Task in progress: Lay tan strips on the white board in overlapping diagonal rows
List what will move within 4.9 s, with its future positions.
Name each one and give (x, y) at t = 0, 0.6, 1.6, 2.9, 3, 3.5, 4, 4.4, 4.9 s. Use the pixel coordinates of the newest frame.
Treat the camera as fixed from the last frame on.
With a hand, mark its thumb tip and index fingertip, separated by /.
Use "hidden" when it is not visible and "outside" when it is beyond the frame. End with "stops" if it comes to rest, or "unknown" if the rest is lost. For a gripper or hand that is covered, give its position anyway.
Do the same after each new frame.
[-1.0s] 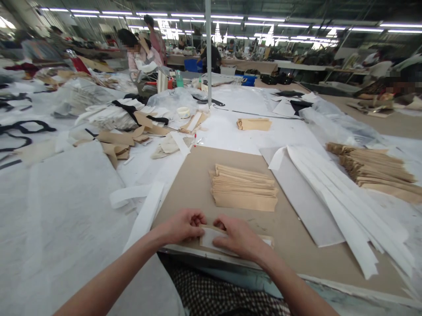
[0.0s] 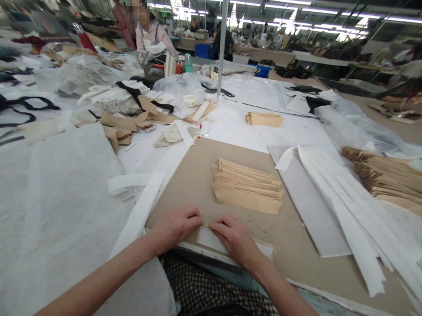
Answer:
tan strip with white backing: (235, 245) (234, 246) (238, 246) (249, 248) (248, 247) stops
left hand: (197, 225)/(202, 227) (196, 230)/(202, 225) (212, 242)/(222, 234) (239, 245)/(250, 236) (247, 251)/(256, 242) (264, 250)/(269, 245) (271, 254)/(275, 249) (268, 254)/(275, 249) (277, 254)/(280, 252)
right hand: (215, 231)/(208, 228) (214, 242)/(209, 232) (241, 241)/(235, 238) (266, 258)/(263, 247) (266, 258)/(263, 246) (270, 253)/(268, 245) (279, 254)/(278, 249) (283, 264)/(280, 259) (282, 268)/(278, 258)

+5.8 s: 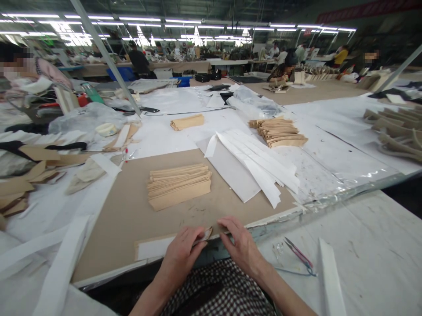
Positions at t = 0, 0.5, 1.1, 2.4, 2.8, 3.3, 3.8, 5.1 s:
tan strip with white backing: (175, 245) (196, 240) (179, 273) (153, 264) (164, 261) (177, 218) (180, 206) (177, 193)
left hand: (202, 241)/(205, 234) (197, 243)/(195, 236) (185, 262)/(183, 244) (140, 266)/(146, 265) (140, 257)/(142, 263) (138, 227)/(139, 225) (143, 213)/(143, 220) (189, 208)/(180, 191)
right hand: (225, 234)/(217, 223) (214, 230)/(212, 228) (192, 249)/(194, 255) (167, 261)/(164, 265) (181, 255)/(178, 254) (210, 202)/(211, 195) (213, 185)/(212, 191) (213, 189)/(211, 186)

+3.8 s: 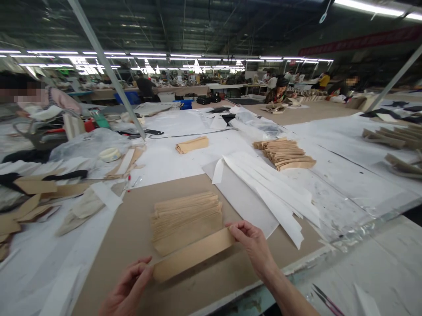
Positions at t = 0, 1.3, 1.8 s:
tan strip with white backing: (194, 254) (188, 232) (190, 238)
left hand: (152, 268)/(149, 275) (201, 250)/(190, 227) (193, 248)/(190, 231)
right hand: (232, 226)/(230, 231) (229, 226)/(225, 222) (201, 258)/(195, 245)

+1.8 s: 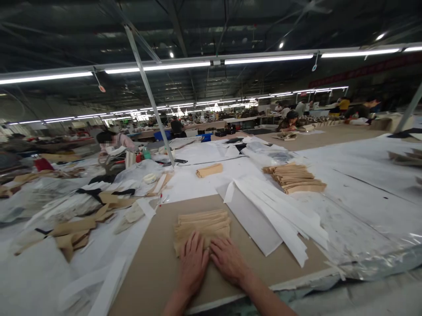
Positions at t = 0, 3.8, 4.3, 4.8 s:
long thin beige ribbon: hidden (146, 137) (178, 104) (191, 105)
left hand: (206, 251)/(205, 238) (138, 123)/(139, 125) (173, 81)/(177, 87) (154, 160)/(152, 165)

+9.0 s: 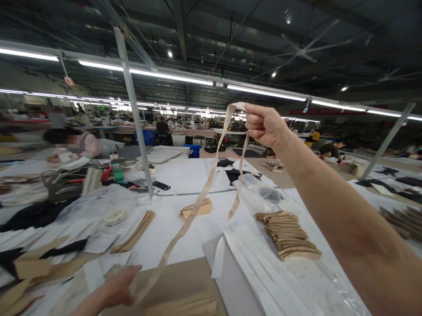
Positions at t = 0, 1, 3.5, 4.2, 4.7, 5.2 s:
long thin beige ribbon: (220, 145) (194, 133) (268, 264) (276, 299) stops
left hand: (139, 298)/(147, 271) (195, 137)/(198, 141) (264, 220)/(262, 229) outside outside outside
right hand: (244, 107)/(255, 114) (216, 191)/(214, 188) unknown

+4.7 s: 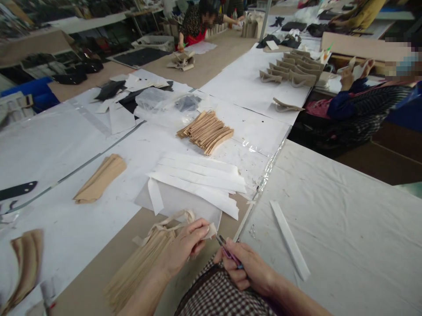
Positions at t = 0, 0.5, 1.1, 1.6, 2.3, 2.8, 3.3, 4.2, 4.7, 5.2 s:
long thin beige ribbon: (185, 219) (186, 218) (186, 218) (187, 216) (186, 216) (187, 217) (186, 218) (187, 219) (177, 234) (110, 283)
pink-handled thread snips: (230, 253) (232, 250) (230, 252) (229, 249) (227, 249) (228, 252) (227, 257) (231, 258) (273, 243) hidden
left hand: (208, 226)/(211, 238) (217, 234)/(214, 246) (215, 239)/(214, 247) (214, 237)/(213, 245) (212, 236)/(209, 246) (207, 240)/(203, 250) (210, 241)/(207, 247) (213, 247)/(209, 253) (174, 226)/(176, 234) (136, 259)/(152, 263)
right hand: (227, 239)/(218, 262) (228, 237)/(221, 258) (229, 240)/(223, 259) (229, 239)/(219, 257) (228, 237)/(216, 260) (227, 241)/(221, 264) (226, 245)/(220, 271) (229, 243)/(222, 267) (270, 230)/(262, 235) unknown

